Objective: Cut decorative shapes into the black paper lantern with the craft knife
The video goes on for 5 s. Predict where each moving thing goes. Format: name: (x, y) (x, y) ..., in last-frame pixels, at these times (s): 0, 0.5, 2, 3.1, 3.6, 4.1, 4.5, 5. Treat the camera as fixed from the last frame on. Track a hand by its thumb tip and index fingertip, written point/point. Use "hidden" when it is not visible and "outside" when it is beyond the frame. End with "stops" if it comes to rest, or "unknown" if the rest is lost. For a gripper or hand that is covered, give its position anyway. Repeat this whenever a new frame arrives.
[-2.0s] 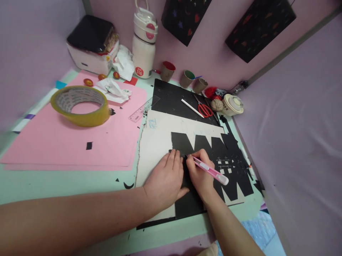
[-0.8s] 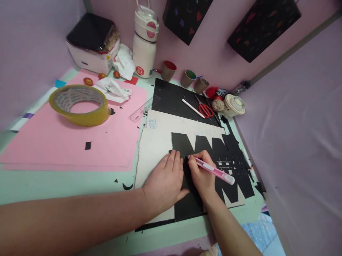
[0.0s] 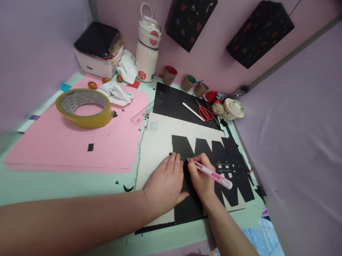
pink craft knife: (212, 174) (213, 174) (213, 173) (212, 166) (209, 178) (210, 180) (212, 180) (212, 175)

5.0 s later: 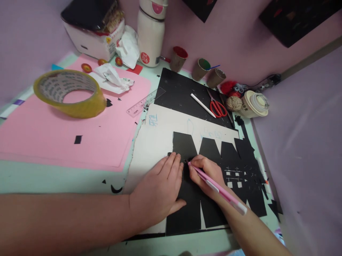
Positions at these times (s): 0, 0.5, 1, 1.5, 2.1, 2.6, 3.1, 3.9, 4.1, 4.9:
pink craft knife: (217, 187) (216, 186) (216, 186) (214, 193) (216, 193) (214, 189) (217, 192) (215, 189) (217, 192) (226, 168)
black paper lantern template: (216, 181) (216, 181) (216, 181) (216, 181) (216, 181) (216, 181) (217, 181) (216, 180) (216, 181) (232, 194)
right hand: (190, 166)/(191, 169) (190, 165)/(190, 168) (189, 165)/(191, 168) (190, 167)/(189, 172) (191, 167)/(191, 174) (189, 166)/(189, 170) (192, 166)/(193, 174) (189, 166)/(190, 170) (191, 166)/(193, 174) (200, 158)/(204, 162)

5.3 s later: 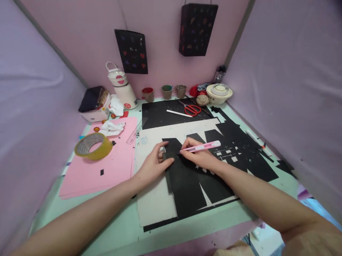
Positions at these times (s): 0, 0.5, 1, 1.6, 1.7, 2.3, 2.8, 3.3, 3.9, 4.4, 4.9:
pink craft knife: (201, 147) (200, 151) (200, 153) (202, 151) (202, 152) (201, 154) (202, 153) (205, 146) (200, 156) (198, 154) (196, 155)
black paper lantern template: (215, 164) (213, 162) (214, 163) (214, 162) (214, 163) (214, 163) (213, 162) (215, 161) (223, 162) stops
left hand: (172, 158)/(169, 144) (173, 161)/(174, 151) (174, 160)/(175, 150) (174, 159)/(175, 146) (173, 159)/(175, 146) (172, 160)/(176, 145) (173, 161)/(176, 149) (166, 156)/(162, 138) (183, 158)/(182, 157) (184, 155)/(181, 154) (175, 153)/(173, 156)
right hand: (182, 152)/(185, 152) (184, 154)/(185, 155) (183, 155)/(185, 157) (185, 153)/(187, 155) (184, 154)/(185, 156) (183, 155)/(184, 157) (184, 154)/(185, 156) (186, 144)/(188, 146) (184, 148)/(179, 144) (185, 146)/(182, 140) (183, 146)/(180, 140)

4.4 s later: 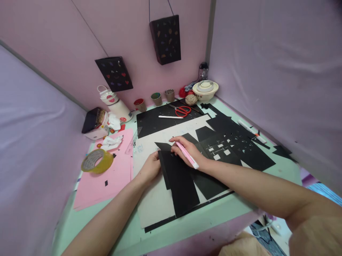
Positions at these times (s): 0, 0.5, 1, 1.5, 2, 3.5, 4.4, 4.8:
pink craft knife: (186, 154) (185, 155) (187, 154) (193, 150) (189, 162) (190, 164) (190, 170) (191, 154)
black paper lantern template: (208, 158) (207, 158) (207, 160) (202, 162) (197, 162) stops
left hand: (173, 157)/(172, 157) (167, 157)/(165, 159) (141, 140)/(141, 144) (170, 179)/(173, 170) (171, 180)/(173, 168) (171, 179)/(173, 169) (171, 179)/(173, 169) (173, 187)/(177, 172)
right hand: (172, 148)/(170, 144) (172, 149)/(169, 144) (173, 148)/(170, 144) (174, 152)/(172, 153) (172, 160)/(175, 163) (174, 163)/(175, 165) (175, 164)/(173, 168) (174, 154)/(177, 156)

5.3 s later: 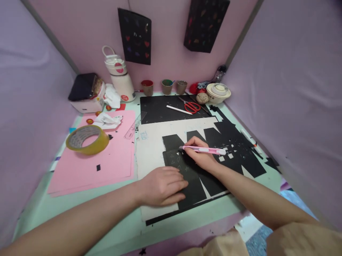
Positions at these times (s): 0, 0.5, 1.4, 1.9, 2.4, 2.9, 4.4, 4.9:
pink craft knife: (204, 149) (205, 156) (202, 162) (203, 161) (202, 161) (202, 160) (204, 165) (200, 171)
black paper lantern template: (210, 161) (213, 165) (211, 172) (211, 171) (211, 170) (211, 170) (206, 167) (203, 162)
left hand: (185, 193)/(189, 182) (182, 182)/(182, 173) (183, 183)/(183, 176) unknown
right hand: (184, 147)/(187, 149) (187, 152)/(186, 150) (186, 159)/(186, 165) (186, 158)/(186, 164) (187, 158)/(187, 165) (186, 158)/(186, 164) (185, 158)/(186, 160) (183, 160)/(180, 161)

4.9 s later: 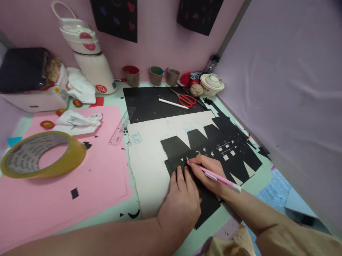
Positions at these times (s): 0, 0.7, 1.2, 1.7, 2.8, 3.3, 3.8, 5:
pink craft knife: (214, 176) (213, 179) (213, 177) (213, 184) (214, 172) (214, 172) (214, 169) (213, 172)

